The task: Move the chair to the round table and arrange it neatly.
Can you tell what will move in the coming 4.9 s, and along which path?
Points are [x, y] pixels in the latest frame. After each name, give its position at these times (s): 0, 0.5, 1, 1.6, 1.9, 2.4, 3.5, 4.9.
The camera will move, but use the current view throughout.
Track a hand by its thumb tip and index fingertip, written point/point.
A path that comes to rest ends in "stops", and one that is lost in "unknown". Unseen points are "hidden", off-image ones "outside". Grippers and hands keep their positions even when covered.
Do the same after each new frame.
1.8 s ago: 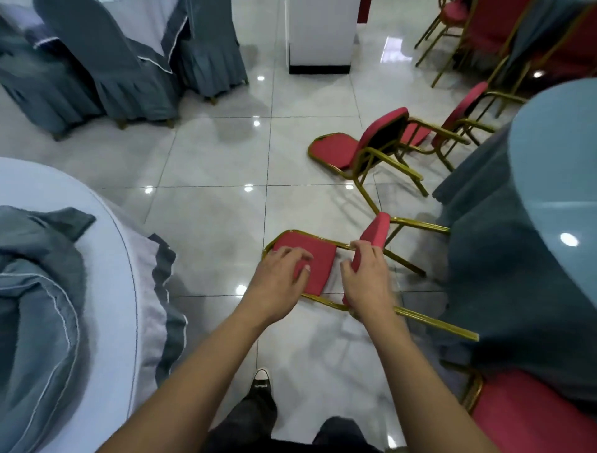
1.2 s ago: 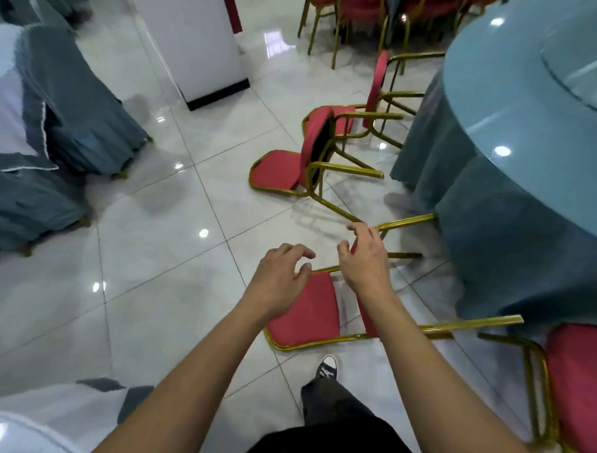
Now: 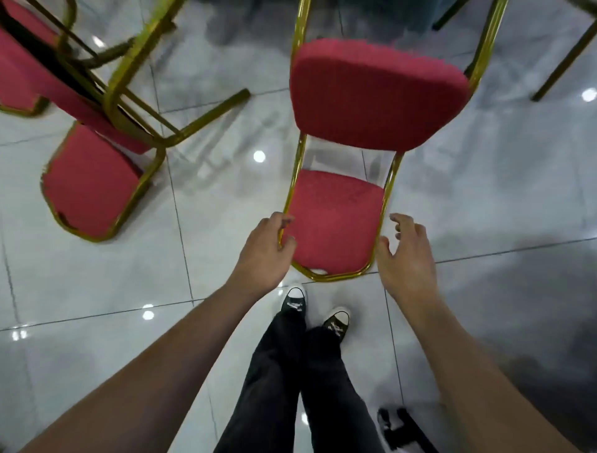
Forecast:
red banquet chair with gold frame: [354, 154] [344, 187] [348, 195] [384, 162] [393, 106] outside [334, 9] [334, 9]
left hand: [290, 234]/[294, 218] [290, 234]/[284, 219] [292, 255]/[273, 233] [277, 299]/[267, 278] [368, 211]/[335, 169] outside unknown
right hand: [382, 236]/[391, 215] [359, 243]/[375, 241] [375, 261]/[387, 265] [591, 318]/[561, 329] outside outside unknown

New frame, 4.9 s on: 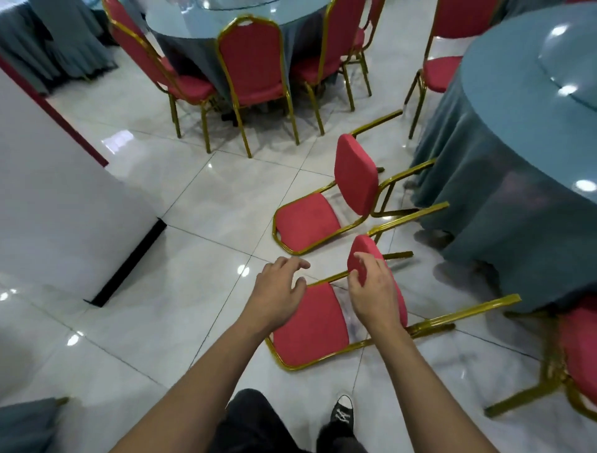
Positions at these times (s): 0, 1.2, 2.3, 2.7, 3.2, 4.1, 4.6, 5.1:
red banquet chair with gold frame: [345, 308] [347, 311] [343, 291] [370, 263] [411, 231] [466, 222] outside outside
left hand: [303, 271]/[310, 259] [284, 296]/[293, 290] [258, 254]/[265, 253] [288, 227]/[303, 223] [354, 198]/[370, 175] [415, 186]/[440, 163] [349, 135]/[361, 126] [278, 104]/[287, 103]
right hand: [354, 268]/[357, 252] [302, 339]/[313, 343] [293, 341]/[302, 359] [337, 305]/[344, 312] [397, 240]/[431, 254] [483, 222]/[514, 229] [381, 138]/[396, 132] [310, 119]/[320, 115]

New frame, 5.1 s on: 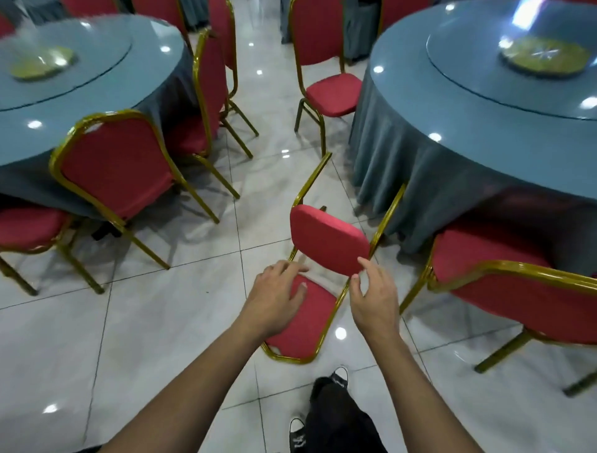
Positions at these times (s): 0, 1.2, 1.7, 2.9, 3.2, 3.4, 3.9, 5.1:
red banquet chair with gold frame: [319, 269] [310, 285] [311, 301] [319, 205] [326, 191] [330, 186] [347, 171] [372, 145]
left hand: [304, 281]/[307, 266] [259, 308]/[264, 298] [263, 311]/[267, 297] [259, 176]/[265, 168] [274, 154]/[281, 148] [281, 143]/[288, 138] [302, 111]/[307, 103] [349, 60]/[356, 61]
right hand: [357, 275]/[360, 257] [304, 327]/[314, 325] [316, 331]/[321, 341] [327, 214]/[345, 216] [320, 181]/[348, 189] [329, 174]/[358, 181] [340, 139]/[365, 152] [368, 85]/[385, 104]

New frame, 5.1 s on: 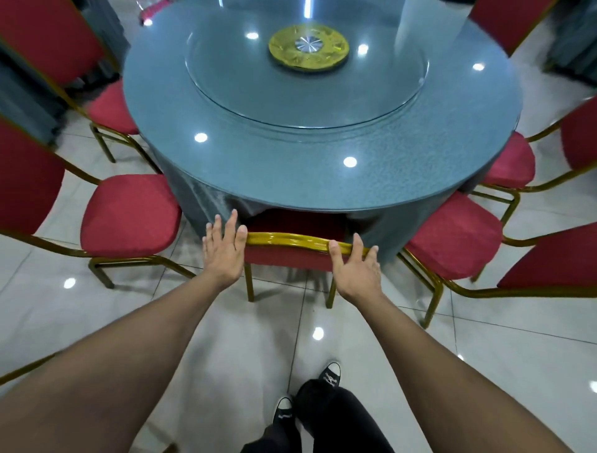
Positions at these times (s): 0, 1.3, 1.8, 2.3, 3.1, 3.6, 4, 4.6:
red banquet chair with gold frame: [476, 248] [476, 248] [476, 248] [476, 248] [477, 238] [477, 238] [470, 227] [479, 247]
left hand: [238, 227]/[231, 212] [540, 323]/[535, 312] outside outside outside outside outside outside
right hand: [331, 243]/[354, 235] outside/[595, 318] outside outside outside outside outside outside

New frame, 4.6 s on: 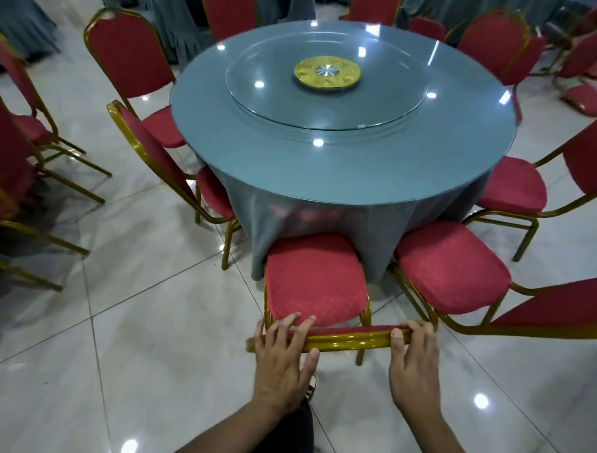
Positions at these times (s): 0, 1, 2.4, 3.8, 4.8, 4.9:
red banquet chair with gold frame: [480, 278] [480, 278] [480, 278] [483, 278] [473, 232] [472, 227]
red banquet chair with gold frame: [317, 299] [349, 272] [353, 274] stops
left hand: [311, 338]/[310, 315] [325, 257]/[326, 242] [517, 269]/[501, 258] outside outside outside
right hand: [396, 329]/[398, 324] [402, 275]/[409, 282] [537, 274]/[539, 257] outside outside outside

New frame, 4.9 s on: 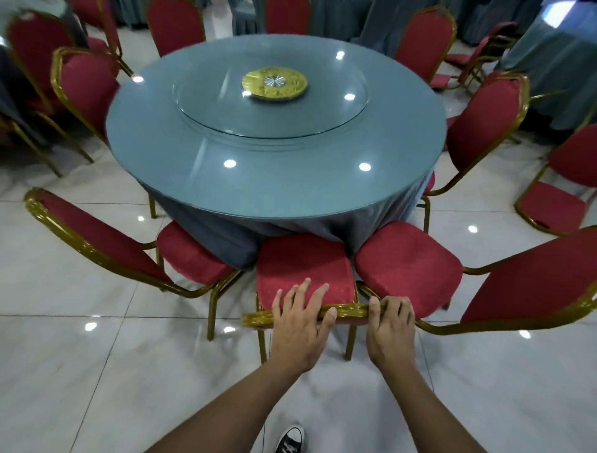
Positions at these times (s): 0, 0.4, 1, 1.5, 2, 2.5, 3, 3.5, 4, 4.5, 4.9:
red banquet chair with gold frame: [448, 276] [448, 276] [448, 276] [448, 276] [448, 276] [450, 273] [439, 277] [443, 272] [442, 237] [415, 221] [417, 220]
left hand: [330, 308]/[324, 286] [322, 322]/[311, 294] [313, 281]/[297, 263] [328, 275]/[320, 266] [464, 276]/[457, 264] outside outside/[592, 260] outside [587, 193]/[579, 209] [544, 165]/[529, 182] [545, 161]/[530, 177]
right hand: [376, 301]/[381, 309] [372, 317]/[378, 329] [364, 287]/[369, 296] [376, 289]/[378, 278] [496, 281]/[494, 265] outside outside outside [595, 168]/[578, 179] [536, 143]/[525, 150] [534, 143]/[524, 147]

